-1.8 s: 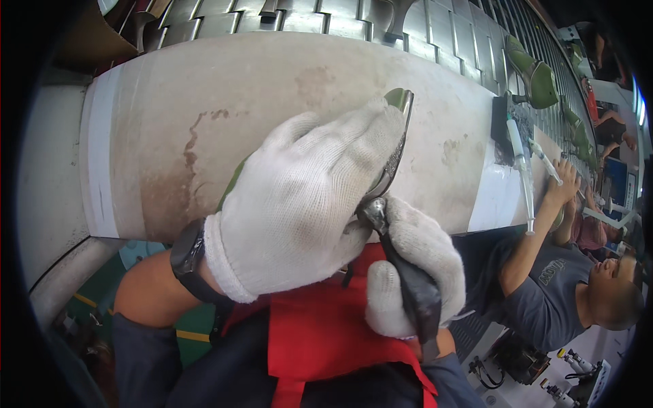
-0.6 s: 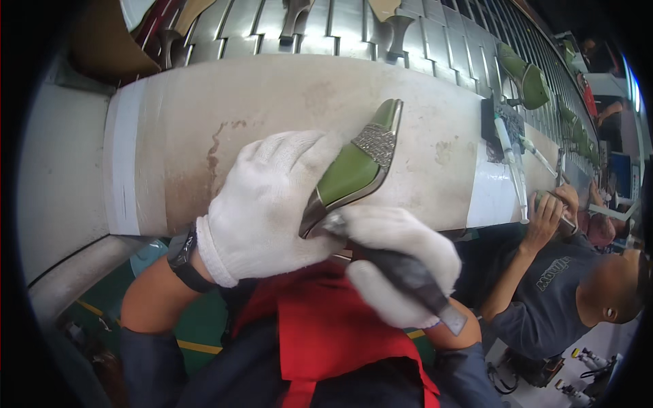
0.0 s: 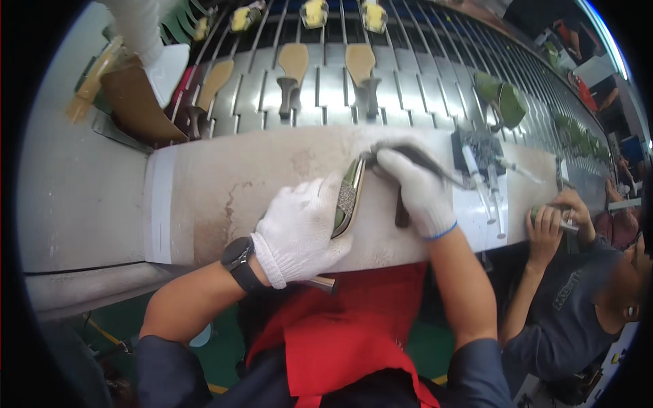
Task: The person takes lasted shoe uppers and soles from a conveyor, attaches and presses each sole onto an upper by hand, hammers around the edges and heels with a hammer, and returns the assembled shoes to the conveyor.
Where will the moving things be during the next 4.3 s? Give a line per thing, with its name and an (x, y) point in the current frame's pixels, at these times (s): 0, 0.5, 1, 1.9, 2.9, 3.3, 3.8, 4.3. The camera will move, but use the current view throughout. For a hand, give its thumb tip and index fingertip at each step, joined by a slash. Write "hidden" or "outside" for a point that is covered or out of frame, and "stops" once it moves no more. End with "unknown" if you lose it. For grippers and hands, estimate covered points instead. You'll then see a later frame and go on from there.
dark metal cobbler's hammer: (416, 163) (422, 199) (440, 318) (374, 289) (367, 337) (362, 330) (373, 316) (393, 323)
silver high-heeled shoe on green last: (342, 209) (300, 202) (293, 240) (273, 238) (280, 229) (284, 226) (279, 229) (288, 233)
left hand: (338, 228)/(336, 171) (323, 222)/(314, 140) (346, 254)/(345, 199) (322, 280)/(289, 255) (312, 271)/(313, 261) (325, 279)/(307, 263) (313, 271)/(309, 263) (328, 276)/(309, 260)
right hand: (387, 148)/(378, 143) (402, 192)/(391, 180) (376, 316)/(390, 265) (356, 287)/(347, 268) (346, 336)/(339, 295) (341, 328)/(334, 289) (340, 322)/(344, 304) (364, 305)/(363, 275)

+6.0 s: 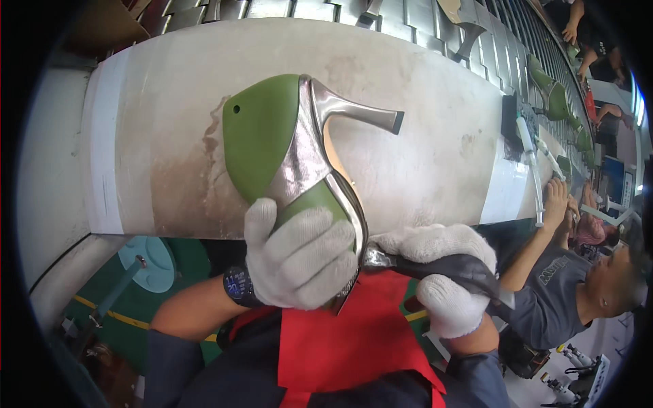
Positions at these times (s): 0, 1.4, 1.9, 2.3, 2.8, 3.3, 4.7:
dark metal cobbler's hammer: (449, 271) (424, 154) (425, 118) (486, 281) (503, 289) (443, 156) (454, 133)
silver high-heeled shoe on green last: (304, 173) (355, 204) (324, 162) (294, 143) (295, 137) (234, 120) (537, 65)
tan sole with silver heel: (459, 22) (459, 22) (459, 22) (459, 22) (459, 22) (459, 22) (480, 12)
left hand: (338, 246)/(345, 252) (362, 267)/(371, 273) (341, 236)/(350, 243) (340, 236)/(340, 229) (340, 231)/(337, 218) (168, 219)/(170, 131) (326, 206)/(336, 175)
right hand: (419, 283)/(405, 245) (384, 156)/(375, 149) (361, 143)/(364, 145) (518, 307)/(502, 252) (502, 288)/(481, 234) (427, 199)/(436, 153) (479, 13)/(481, 16)

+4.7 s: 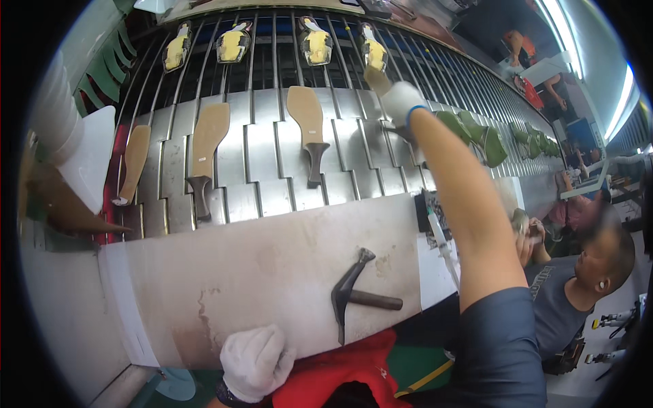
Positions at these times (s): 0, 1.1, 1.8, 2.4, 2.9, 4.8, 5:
silver shoe upper on green last: (374, 49) (220, 247) (189, 266) (208, 262) (237, 218) (304, 287) (302, 280)
tan sole with silver heel: (388, 97) (275, 284) (251, 271) (249, 262) (330, 359) outside outside
left hand: (286, 345)/(282, 330) (254, 342)/(238, 345) (163, 358)/(162, 316) (143, 361)/(150, 312) (203, 386)/(181, 300) outside outside
right hand: (387, 98)/(391, 99) (283, 349)/(279, 277) (281, 258)/(280, 224) (271, 300)/(275, 285) (336, 369)/(323, 360) outside outside

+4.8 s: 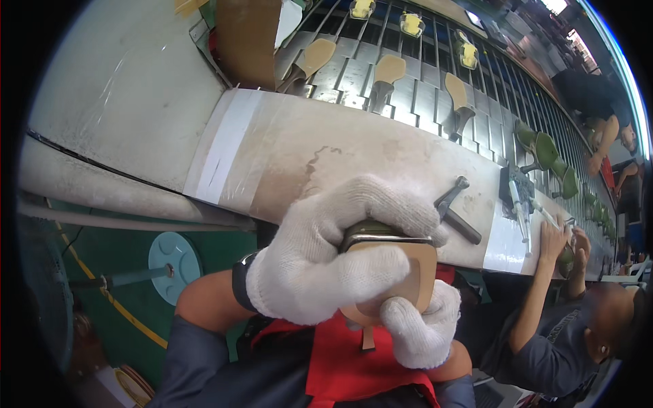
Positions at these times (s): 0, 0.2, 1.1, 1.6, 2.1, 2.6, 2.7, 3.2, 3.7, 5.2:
silver shoe upper on green last: (380, 235) (379, 231) (393, 211) (338, 257) (317, 244) (311, 241) (319, 239) (321, 204) (316, 206) (333, 208)
tan sole with silver heel: (390, 286) (388, 285) (439, 212) (355, 300) (299, 290) (285, 275) (305, 273) (347, 196) (337, 224) (353, 209)
left hand: (394, 260)/(413, 222) (402, 260)/(418, 216) (419, 142)/(445, 119) (309, 259)/(343, 235) (288, 240)/(279, 215) (272, 217)/(273, 200) (302, 205)/(308, 201) (282, 137)/(307, 135) (287, 129)/(345, 154) (362, 117)/(377, 125)
right hand: (380, 298)/(360, 299) (383, 298)/(359, 294) (453, 202)/(417, 199) (352, 317)/(349, 308) (310, 310)/(322, 303) (305, 295)/(324, 288) (323, 292)/(361, 236) (405, 245)/(403, 226) (347, 227)/(339, 193) (352, 159)/(358, 140)

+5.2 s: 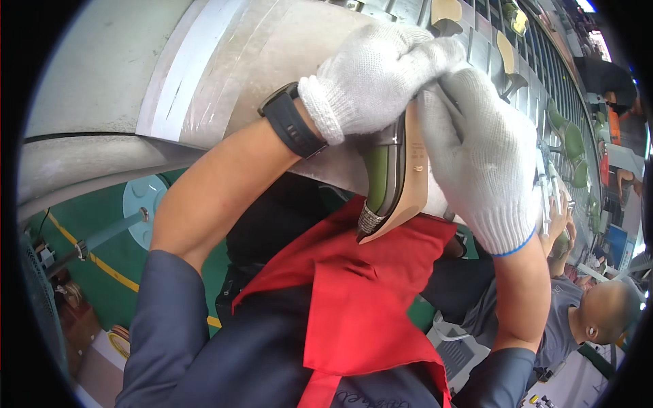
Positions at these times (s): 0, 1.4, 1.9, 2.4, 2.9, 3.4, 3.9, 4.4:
silver shoe upper on green last: (383, 158) (375, 126) (364, 134) (371, 125) (388, 126) (400, 180) (404, 170) (400, 123)
tan sole with silver heel: (410, 163) (375, 170) (376, 170) (373, 184) (392, 161) (393, 220) (403, 207) (410, 149)
left hand: (445, 49)/(448, 62) (353, 203)/(342, 139) (360, 167)/(356, 127) (353, 146)/(353, 127) (406, 131)/(398, 100) (401, 189)/(412, 150) (412, 180)/(417, 140) (388, 150)/(424, 71)
right hand: (426, 99)/(437, 76) (417, 161)/(419, 107) (388, 163)/(403, 146) (394, 157)/(405, 138) (406, 228)/(394, 208) (373, 212)/(362, 227) (373, 214)/(361, 202) (470, 176)/(473, 147)

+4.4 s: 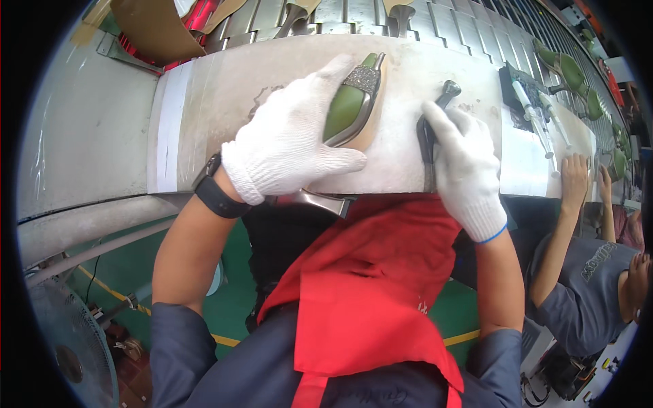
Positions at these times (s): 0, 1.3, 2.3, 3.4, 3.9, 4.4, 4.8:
dark metal cobbler's hammer: (433, 124) (450, 110) (443, 91) (384, 174) (335, 218) (315, 221) (401, 179)
silver shoe upper on green last: (342, 117) (365, 124) (368, 126) (356, 127) (329, 126) (335, 127) (326, 126)
tan sole with silver heel: (362, 138) (372, 143) (376, 141) (357, 148) (326, 158) (332, 159) (312, 175)
left hand: (342, 147)/(345, 60) (361, 158)/(376, 71) (351, 164)/(369, 75) (345, 157)/(360, 72) (322, 134)/(336, 90) (326, 134)/(339, 95) (330, 144)/(334, 82)
right hand: (449, 143)/(437, 110) (425, 133)/(419, 104) (422, 118)/(417, 94) (362, 184)/(375, 146) (333, 203)/(324, 169) (304, 219)/(292, 182) (376, 180)/(383, 138)

